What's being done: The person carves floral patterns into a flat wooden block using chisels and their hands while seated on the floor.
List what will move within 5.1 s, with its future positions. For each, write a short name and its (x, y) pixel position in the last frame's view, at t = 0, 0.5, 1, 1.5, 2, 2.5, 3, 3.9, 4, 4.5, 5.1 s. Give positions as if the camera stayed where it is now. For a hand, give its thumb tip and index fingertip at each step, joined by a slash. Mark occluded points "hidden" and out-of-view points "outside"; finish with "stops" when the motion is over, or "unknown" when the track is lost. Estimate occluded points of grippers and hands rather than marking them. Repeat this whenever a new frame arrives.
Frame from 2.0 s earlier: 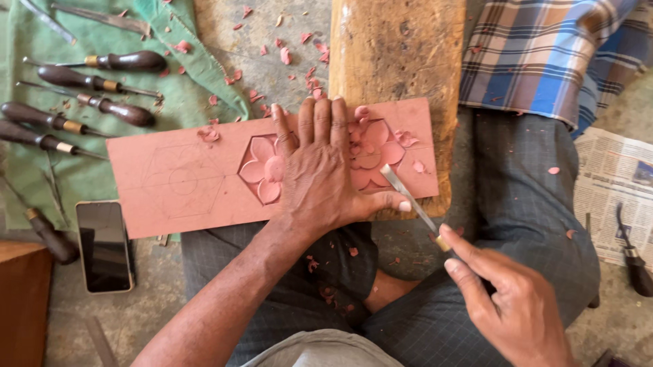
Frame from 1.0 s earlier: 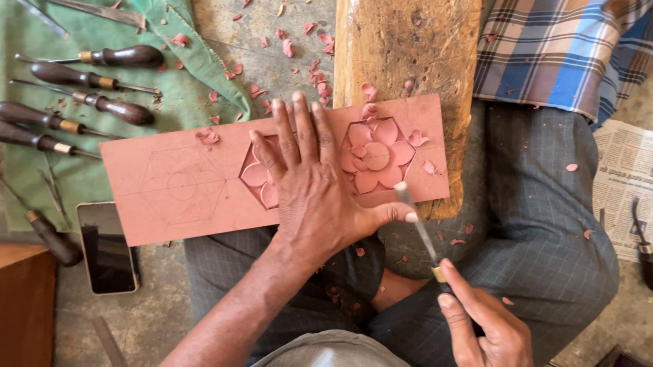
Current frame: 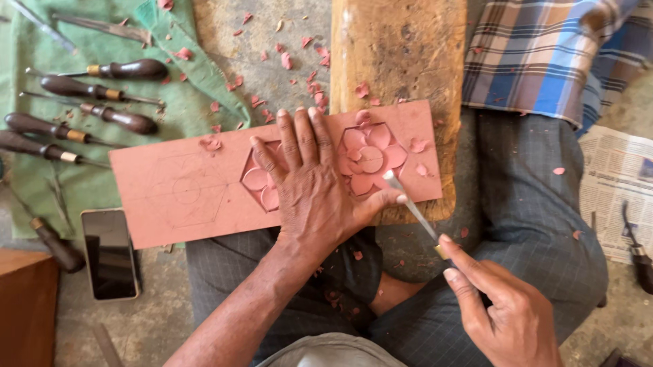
pink carved wooden block: (278, 174) (277, 175) (283, 169) (286, 163) (286, 165) (284, 167) (294, 151) (347, 112) stops
shiny chisel with dark handle and brass collar: (444, 250) (446, 235) (449, 247) (430, 259) (437, 249) (421, 257) (500, 240) (456, 291) (447, 294) (459, 294) (463, 284)
left hand: (400, 197)/(312, 117) (398, 188)/(310, 115) (404, 207)/(311, 110) (400, 200)/(315, 109) (400, 201)/(314, 110) (398, 200)/(314, 113) (390, 236)/(344, 109) (432, 249)/(370, 133) (434, 242)/(367, 133) (431, 231)/(369, 131) (430, 230)/(374, 129)
right hand: (450, 271)/(447, 237) (452, 252)/(449, 225) (452, 274)/(455, 236) (437, 288)/(435, 254) (434, 277)/(441, 239) (427, 285)/(429, 255) (510, 272)/(529, 232) (466, 319)/(472, 286) (454, 318)/(454, 282) (469, 325)/(465, 288) (461, 319)/(467, 280)

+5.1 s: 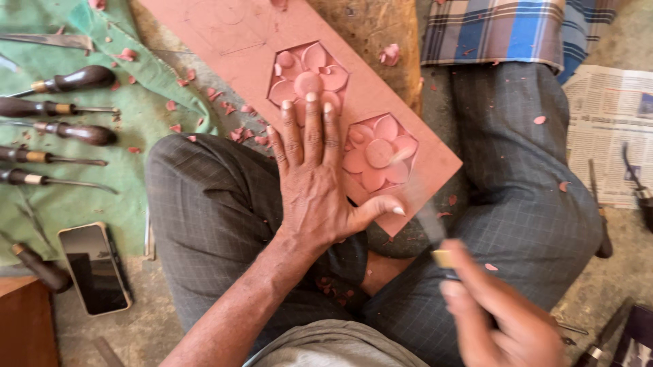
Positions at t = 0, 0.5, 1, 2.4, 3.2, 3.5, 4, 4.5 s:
shiny chisel with dark handle and brass collar: (445, 258) (440, 261) (431, 253) (441, 247) (477, 236) (624, 241) (611, 245) (599, 249)
left hand: (403, 205)/(326, 102) (403, 200)/(325, 102) (400, 190)/(326, 99) (400, 191)/(325, 101) (400, 195)/(327, 99) (378, 228)/(346, 208) (370, 218)/(351, 176) (365, 239)/(361, 219)
right hand: (444, 294)/(448, 252) (446, 283)/(446, 249) (438, 276)/(440, 241) (453, 271)/(451, 234) (481, 271)/(482, 229) (605, 272)/(585, 264) (590, 275)/(563, 285) (578, 269)/(558, 268)

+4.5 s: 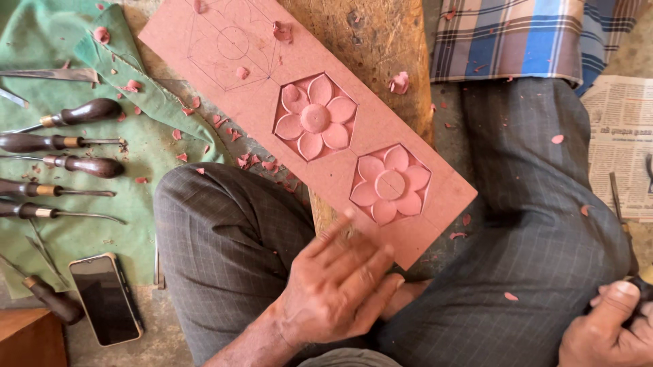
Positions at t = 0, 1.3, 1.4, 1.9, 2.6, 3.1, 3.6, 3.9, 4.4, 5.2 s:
pink carved wooden block: (306, 112) (306, 112) (306, 112) (306, 112) (263, 214) (258, 208) stops
shiny chisel with dark handle and brass collar: (644, 278) (621, 308) (620, 309) (584, 317) (408, 307) (397, 304) (395, 301) (390, 295) (393, 298) (400, 297)
left hand: (387, 284)/(382, 264) (321, 303)/(307, 309) (332, 310)/(317, 316) (334, 171)/(369, 55) (358, 264)/(259, 154) (381, 248)/(271, 145) (377, 243)/(272, 147) (374, 238)/(274, 148) (378, 246)/(273, 145) (376, 239)/(272, 146)
right hand: (622, 301)/(598, 299) (598, 321)/(623, 308) (597, 319)/(623, 306) (590, 345)/(612, 316) (415, 339)/(419, 304) (403, 335)/(404, 292) (399, 330)/(402, 286) (395, 327)/(398, 285) (402, 334)/(400, 286) (406, 329)/(405, 279)

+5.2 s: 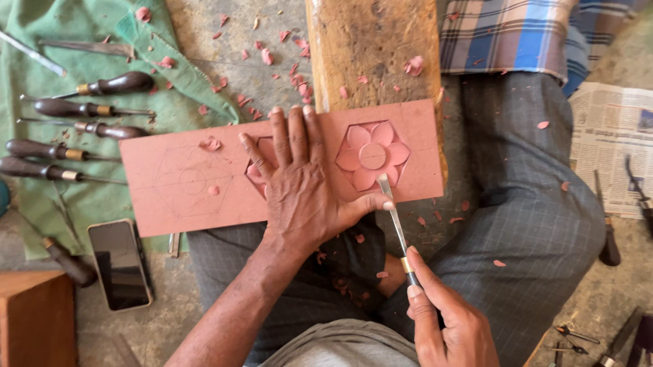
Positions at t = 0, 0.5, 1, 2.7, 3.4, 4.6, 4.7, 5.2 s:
pink carved wooden block: (283, 168) (281, 168) (282, 168) (307, 170) (290, 155) (294, 167) stops
shiny chisel with dark handle and brass collar: (408, 264) (434, 253) (441, 242) (559, 253) (568, 274) (545, 305) stops
right hand: (413, 292)/(413, 248) (437, 286)/(439, 244) (454, 262)/(447, 224) (555, 264)/(566, 252) (557, 287)/(575, 278) (557, 327)/(571, 323) (556, 308)/(571, 304) (613, 313)/(630, 310)

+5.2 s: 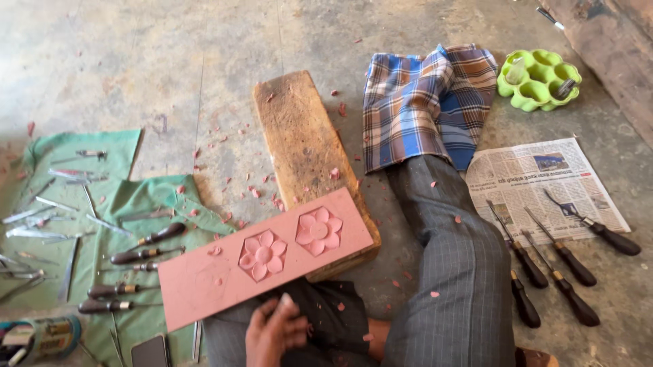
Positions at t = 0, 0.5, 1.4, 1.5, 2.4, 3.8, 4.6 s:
pink carved wooden block: (265, 257) (293, 187) (307, 174) (306, 175) (306, 179) (302, 178) (318, 181)
dark-bladed chisel with brass collar: hidden hidden (370, 281) (365, 279) (358, 258) (356, 271) (334, 249)
left hand: (289, 299)/(287, 299) (291, 212)/(281, 212) (349, 257)/(308, 182) (350, 254)/(305, 182) (347, 247)/(300, 185) (345, 252)/(297, 186) (348, 248)/(305, 189)

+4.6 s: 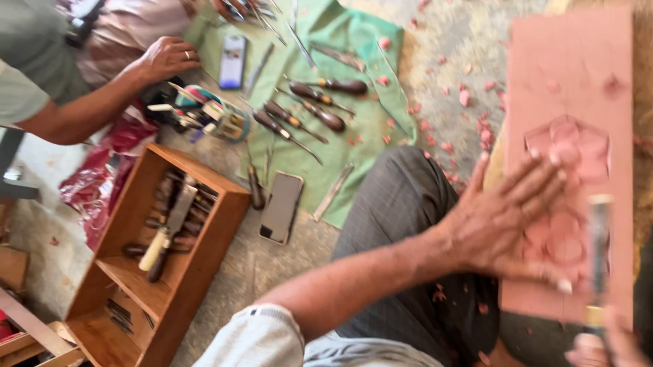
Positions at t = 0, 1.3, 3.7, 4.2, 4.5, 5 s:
pink carved wooden block: (566, 163) (604, 128) (566, 178) (566, 178) (566, 178) (643, 163)
dark-bladed chisel with brass collar: (595, 316) (579, 338) hidden hidden hidden outside
left hand: (556, 285)/(563, 172) (579, 272)/(569, 143) (297, 210)/(268, 188) (317, 209)/(279, 178) (489, 239)/(474, 171) (611, 307)/outside
right hand: (556, 309)/(567, 281) (572, 359)/(589, 331) unknown

